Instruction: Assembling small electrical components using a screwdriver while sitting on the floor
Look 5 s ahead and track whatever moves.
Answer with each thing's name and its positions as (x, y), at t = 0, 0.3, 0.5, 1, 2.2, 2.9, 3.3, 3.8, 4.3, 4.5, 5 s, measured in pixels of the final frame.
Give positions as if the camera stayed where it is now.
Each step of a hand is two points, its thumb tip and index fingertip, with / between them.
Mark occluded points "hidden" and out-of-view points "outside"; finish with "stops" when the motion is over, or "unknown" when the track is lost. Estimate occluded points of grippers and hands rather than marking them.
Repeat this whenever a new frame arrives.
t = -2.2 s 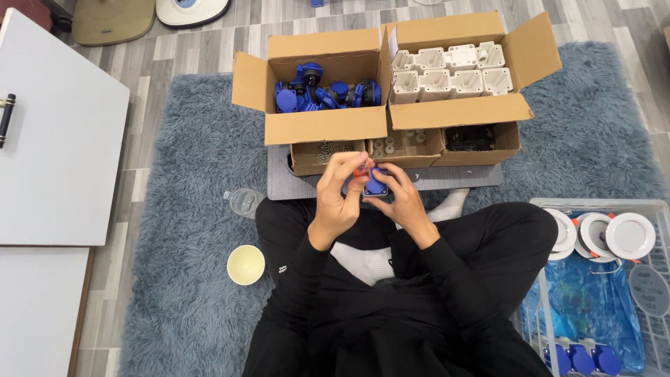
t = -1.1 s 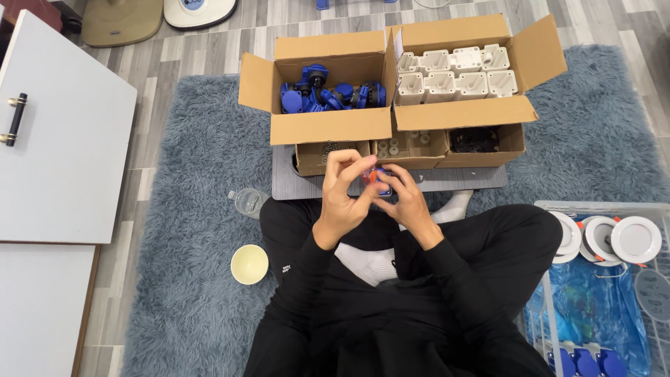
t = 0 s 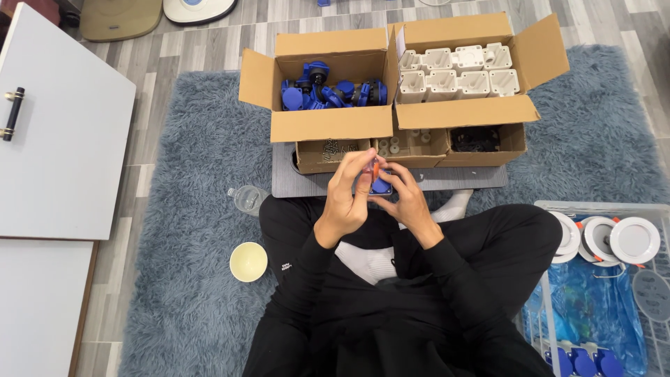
orange-handled screwdriver: (374, 170) (374, 174) (376, 173) (378, 189) (395, 322) stops
white socket box with blue cap: (381, 185) (383, 187) (382, 187) (380, 190) (386, 242) (397, 245) (406, 249) (405, 257) (396, 297) (393, 306) (393, 307)
left hand: (370, 174)/(378, 148) (382, 179)/(382, 153) (373, 178)/(383, 154) (389, 197)/(387, 170) (366, 244)/(375, 225) (374, 253)/(382, 216) (352, 216)/(345, 214) (351, 230)/(340, 225) (371, 281)/(389, 266) (387, 301)/(397, 280) (396, 338)/(393, 301)
right hand: (368, 196)/(378, 173) (370, 198)/(377, 177) (368, 196)/(377, 177) (373, 194)/(381, 175) (380, 264)/(393, 222) (398, 259)/(403, 230) (408, 265)/(417, 236) (413, 257)/(415, 241) (395, 319)/(404, 291) (392, 329)/(400, 305) (402, 313)/(401, 280)

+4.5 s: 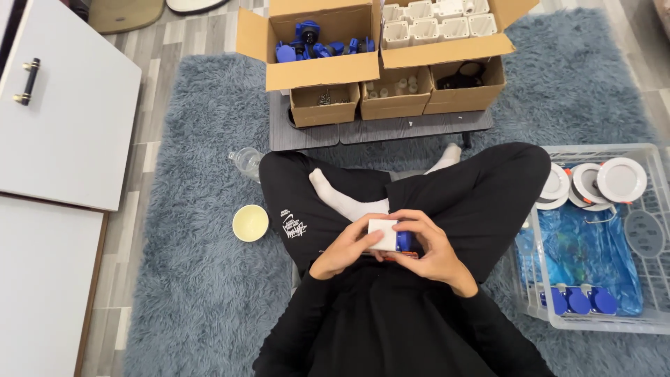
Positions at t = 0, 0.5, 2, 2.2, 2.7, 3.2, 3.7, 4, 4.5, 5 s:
left hand: (381, 232)/(391, 217) (390, 259)/(386, 223) (380, 241)/(381, 211) (388, 250)/(382, 213) (372, 230)/(374, 206) (388, 256)/(381, 214) (379, 238)/(376, 213) (386, 250)/(379, 222) (384, 246)/(377, 212) (379, 241)/(377, 216)
right hand: (387, 256)/(393, 228) (396, 241)/(394, 214) (392, 255)/(395, 219) (397, 240)/(397, 206) (384, 254)/(386, 220) (396, 230)/(393, 201) (386, 251)/(392, 206) (396, 229)/(390, 203) (388, 241)/(388, 206) (391, 240)/(389, 210)

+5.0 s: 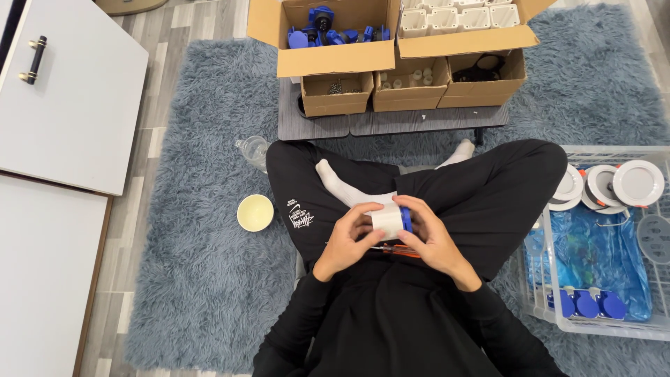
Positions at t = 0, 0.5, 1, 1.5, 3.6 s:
white socket box with blue cap: (390, 222) (396, 225) (397, 226) (394, 229) (635, 293)
left hand: (384, 234)/(382, 209) (388, 239)/(378, 202) (391, 248)/(381, 203) (388, 252)/(388, 215) unknown
right hand: (397, 233)/(395, 202) (397, 233)/(398, 207) (403, 233)/(397, 211) (401, 232)/(397, 205) (570, 198)/(595, 179)

